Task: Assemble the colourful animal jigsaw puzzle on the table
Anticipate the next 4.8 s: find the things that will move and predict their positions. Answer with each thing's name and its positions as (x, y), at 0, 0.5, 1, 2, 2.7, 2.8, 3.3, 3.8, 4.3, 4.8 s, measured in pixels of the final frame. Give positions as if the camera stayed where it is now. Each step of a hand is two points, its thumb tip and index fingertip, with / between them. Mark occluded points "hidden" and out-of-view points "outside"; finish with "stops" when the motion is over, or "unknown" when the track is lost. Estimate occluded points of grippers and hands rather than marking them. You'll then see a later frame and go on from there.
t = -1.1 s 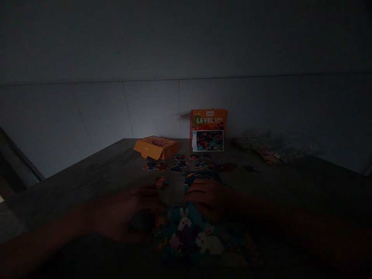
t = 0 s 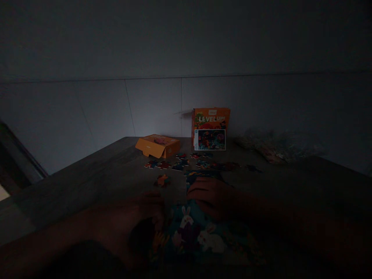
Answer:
dark red and orange flower puzzle piece: (156, 235) (157, 233) (156, 234) (157, 234) (157, 235) (157, 235) (157, 235) (157, 233) (159, 231) (160, 229)
left hand: (138, 274)/(157, 233) (144, 273)/(159, 233) (139, 269)/(158, 233) (138, 270)/(158, 234) (138, 269)/(157, 236) (138, 270)/(157, 235) (139, 268)/(156, 237) (142, 257)/(157, 235) (150, 250)/(162, 242) (157, 250)/(162, 248)
right hand: (197, 202)/(187, 203) (197, 201)/(187, 202) (197, 201)/(187, 203) (197, 201)/(189, 204) (198, 201)/(188, 204) (198, 202)/(188, 204) (198, 202)/(188, 204) (198, 203)/(193, 206) (238, 178)/(231, 178) (228, 203)/(219, 187)

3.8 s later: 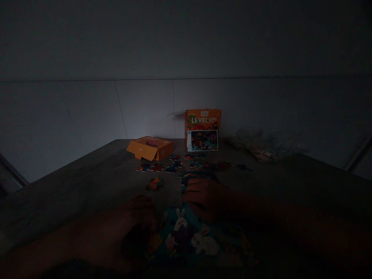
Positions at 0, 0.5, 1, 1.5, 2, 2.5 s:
left hand: (132, 266)/(148, 241) (141, 258)/(154, 248) (148, 257)/(153, 255) (151, 190)/(158, 184) (153, 193)/(157, 191) (152, 195)/(157, 189)
right hand: (191, 205)/(186, 208) (228, 177)/(222, 178) (220, 202)/(211, 188) (221, 206)/(214, 187) (222, 206)/(210, 187) (222, 206)/(210, 192)

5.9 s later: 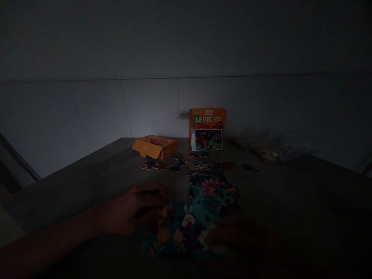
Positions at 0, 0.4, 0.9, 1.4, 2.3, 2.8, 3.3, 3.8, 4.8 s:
blue puzzle piece with pink markings: (176, 167) (176, 167) (176, 167) (176, 167) (176, 167) (176, 167) (176, 167) (176, 167) (188, 176)
left hand: (160, 209)/(172, 212) (158, 223)/(173, 219) (156, 227)/(172, 224) (157, 221)/(170, 225) (159, 232)/(169, 237) (157, 231)/(172, 236) (142, 259)/(172, 230) (157, 196)/(167, 192) (185, 186)/(189, 180)
right hand: outside/(212, 271) (222, 270)/(198, 236) (222, 273)/(197, 236) (224, 266)/(198, 234) unknown

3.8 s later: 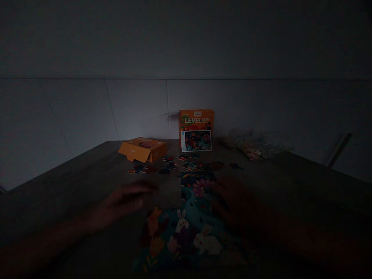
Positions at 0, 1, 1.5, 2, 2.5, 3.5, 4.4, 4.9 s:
blue puzzle piece with pink markings: (165, 170) (177, 179) (177, 183) (177, 179) (173, 173) (172, 169) (175, 173) (178, 177)
left hand: (143, 203)/(154, 197) (174, 189)/(178, 182) (180, 194)/(176, 184) (177, 186)/(179, 183) (173, 178)/(178, 175) (173, 175)/(174, 166) (175, 176)/(170, 172) (176, 179)/(174, 174)
right hand: (213, 201)/(209, 188) (188, 187)/(183, 185) (187, 188)/(179, 179) (185, 188)/(183, 186) (187, 189)/(192, 191) (190, 183)/(187, 179) (185, 178)/(182, 174) (185, 180)/(185, 181)

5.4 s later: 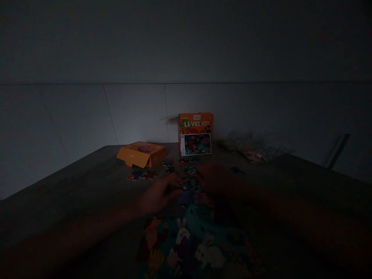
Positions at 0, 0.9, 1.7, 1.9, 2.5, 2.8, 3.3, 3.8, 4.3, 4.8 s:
blue puzzle piece with pink markings: (187, 189) (190, 191) (184, 188) (182, 194) (180, 188) (177, 183) (177, 189) (178, 187) (177, 188) (176, 191)
left hand: (181, 188)/(181, 186) (184, 202)/(191, 199) (180, 195)/(186, 188) (184, 208)/(187, 199) (181, 194)/(182, 187) (178, 184)/(175, 175) (178, 183)/(172, 184) (178, 182)/(171, 183) (177, 181)/(174, 179) (174, 183)/(179, 185)
right hand: (197, 176)/(199, 178) (215, 197)/(214, 199) (198, 211)/(194, 201) (189, 205)/(185, 193) (197, 188)/(197, 190) (192, 189)/(184, 178) (187, 191)/(180, 187) (185, 191)/(180, 183) (185, 192)/(179, 183) (193, 189)/(181, 191)

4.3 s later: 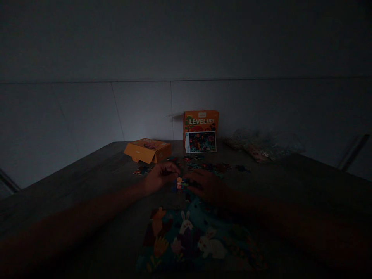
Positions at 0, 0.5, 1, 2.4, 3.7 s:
left hand: (182, 176)/(178, 175) (178, 179)/(183, 181) (178, 181)/(183, 184) (182, 193)/(184, 188) (181, 194)/(184, 189)
right hand: (189, 188)/(183, 179) (197, 185)/(185, 187) stops

